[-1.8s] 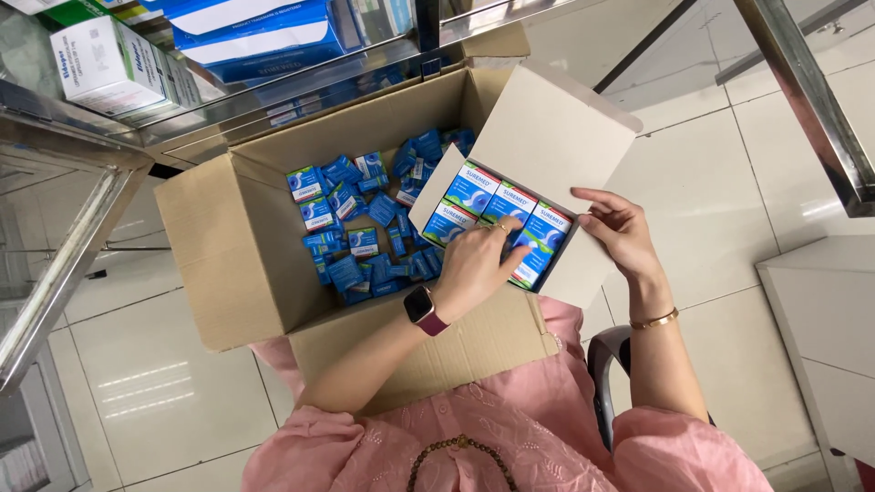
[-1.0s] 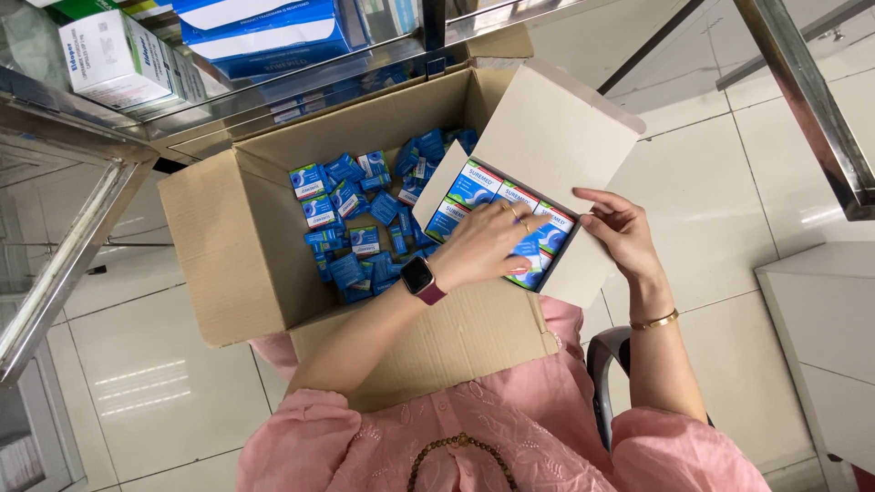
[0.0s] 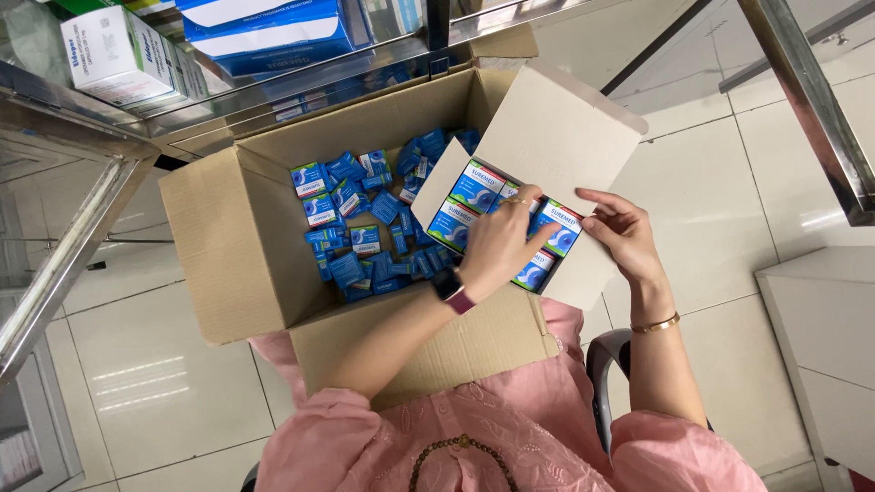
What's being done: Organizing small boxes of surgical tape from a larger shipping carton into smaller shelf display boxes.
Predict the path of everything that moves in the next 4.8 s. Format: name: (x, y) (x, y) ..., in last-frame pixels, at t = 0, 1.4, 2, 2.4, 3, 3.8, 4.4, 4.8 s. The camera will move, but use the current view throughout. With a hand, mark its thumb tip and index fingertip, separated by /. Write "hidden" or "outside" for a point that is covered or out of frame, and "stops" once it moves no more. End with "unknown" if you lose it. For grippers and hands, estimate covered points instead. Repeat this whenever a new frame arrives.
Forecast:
small blue surgical tape box: hidden (465, 238) (518, 260) (531, 268) stops
left hand: (556, 225)/(535, 194) (449, 254)/(435, 251) (503, 254)/(494, 233) (518, 266)/(507, 252) (351, 276)/(353, 251) (471, 265)/(479, 239) (490, 252)/(483, 210) (495, 239)/(461, 208)

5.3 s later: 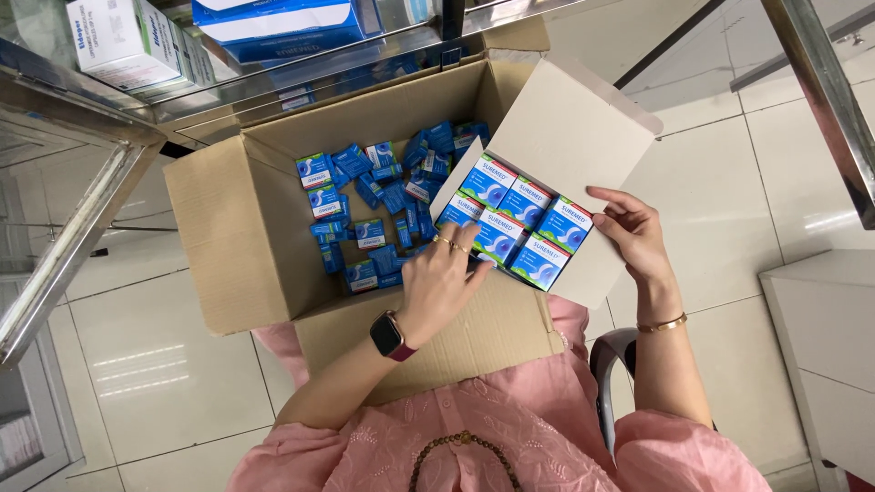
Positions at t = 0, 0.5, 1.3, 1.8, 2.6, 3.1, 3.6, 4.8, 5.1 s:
small blue surgical tape box: (369, 234) (369, 234) (369, 234) (372, 233) (397, 263) (514, 188) (529, 203) stops
small blue surgical tape box: hidden hidden hidden hidden hidden hidden hidden (399, 231) (496, 186)
left hand: (488, 267)/(474, 225) (495, 271)/(484, 243) (500, 254)/(492, 221) (378, 210)/(373, 198) (393, 266)/(413, 229) (502, 195)/(496, 169) (511, 209)/(498, 196) (382, 216)/(384, 203) (488, 199)/(510, 175)

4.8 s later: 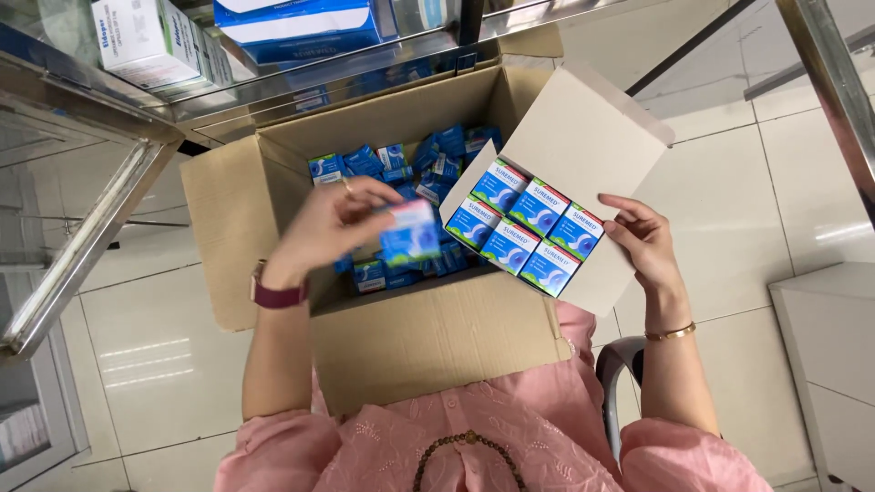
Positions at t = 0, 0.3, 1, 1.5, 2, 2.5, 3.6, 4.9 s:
small blue surgical tape box: (409, 232) (507, 191) (479, 226) (478, 227) (477, 228) (475, 221) stops
small blue surgical tape box: hidden hidden hidden hidden hidden hidden (521, 179) (502, 185)
left hand: (393, 217)/(396, 204) (499, 203)/(523, 181) (490, 207)/(483, 207) (455, 219)/(490, 207) (452, 249)/(493, 206) (421, 224)/(392, 211) (512, 173)/(534, 151) (480, 195)/(514, 163)

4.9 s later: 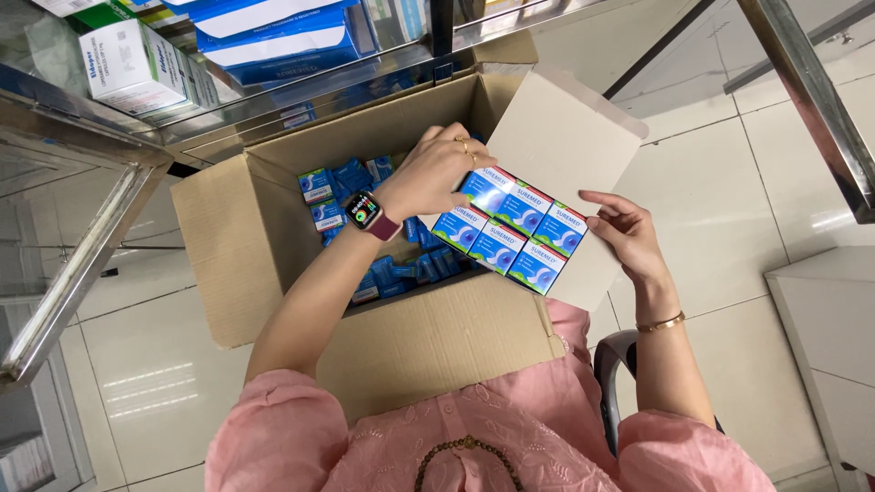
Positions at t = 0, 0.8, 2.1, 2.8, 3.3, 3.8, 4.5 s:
blue Suremed display box: (513, 225) (513, 224) (520, 221) (520, 221) (517, 220) (521, 215) (529, 218)
left hand: (464, 200)/(493, 167) (466, 200)/(487, 179) (492, 207)/(469, 174) (503, 204)/(481, 173) (409, 180)/(421, 169) (478, 203)/(466, 174) (489, 206)/(471, 174)
right hand: (586, 222)/(581, 196) (586, 223)/(582, 198) (592, 221)/(587, 196) (590, 219)/(586, 194) (592, 218)/(587, 193) (640, 224)/(606, 176) (575, 227)/(604, 181)

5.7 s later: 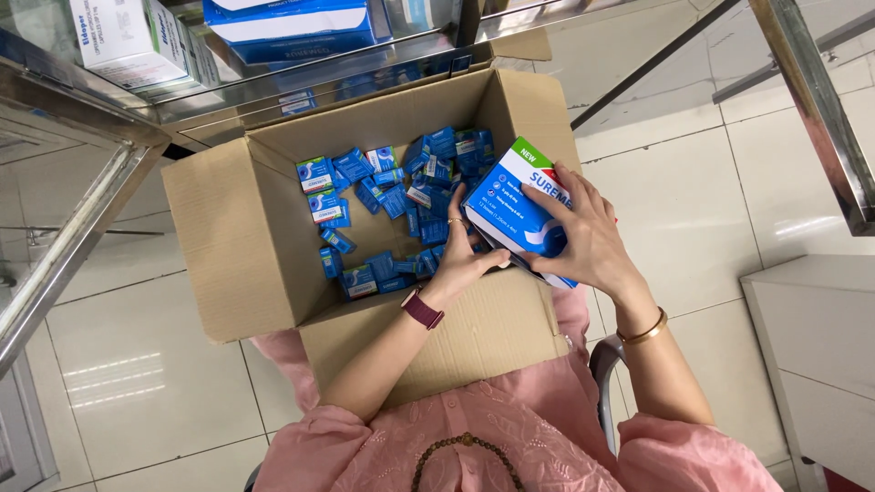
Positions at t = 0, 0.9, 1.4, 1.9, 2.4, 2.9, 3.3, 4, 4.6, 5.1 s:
left hand: (508, 255)/(460, 185) (508, 256)/(459, 186) (506, 257)/(459, 185) (505, 257)/(459, 184) (510, 254)/(458, 184) (495, 228)/(461, 184) (482, 227)/(453, 193) (505, 248)/(496, 250) (510, 241)/(489, 220) (486, 217)/(475, 208)
right hand: (528, 264)/(525, 192) (528, 281)/(523, 192) (528, 271)/(524, 192) (527, 267)/(524, 193) (519, 273)/(524, 193) (509, 251)/(519, 193) (515, 245)/(520, 195) (514, 246)/(521, 195) (509, 269)/(520, 191) (513, 279)/(516, 193)

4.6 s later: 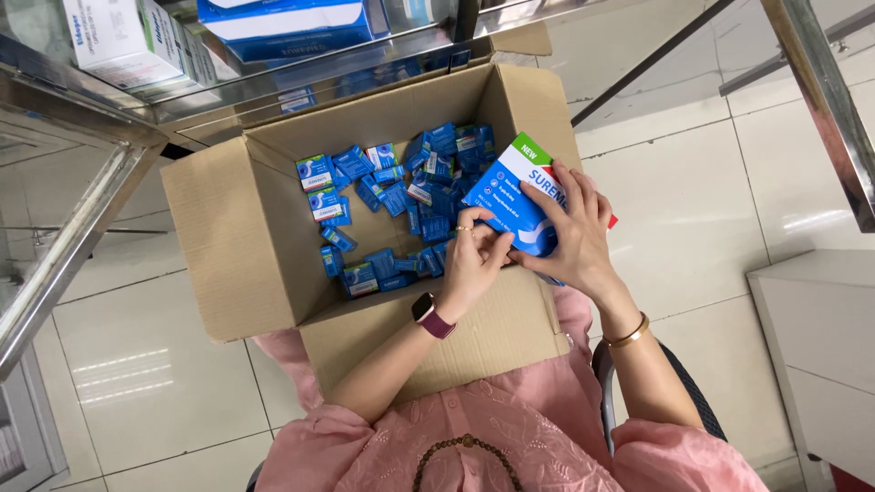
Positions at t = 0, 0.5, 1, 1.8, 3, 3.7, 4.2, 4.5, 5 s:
blue Suremed display box: (537, 208) (527, 211) (505, 194) outside outside hidden hidden hidden hidden
blue Suremed display box: hidden hidden outside outside outside (531, 205) (527, 202) (533, 200) (522, 186)
left hand: (512, 238)/(490, 217) (487, 214)/(476, 204) (448, 203)/(439, 184) (391, 208)/(395, 195) outside (510, 243)/(523, 226) (458, 186)/(459, 158) (492, 223)/(467, 165) (455, 180)/(461, 189)
right hand: (510, 266)/(522, 188) (515, 276)/(517, 189) (555, 230)/(556, 194) outside (602, 73)/(592, 61) (550, 276)/(538, 210) (549, 276)/(545, 224) (613, 183)/(619, 173) (546, 191)/(596, 154)

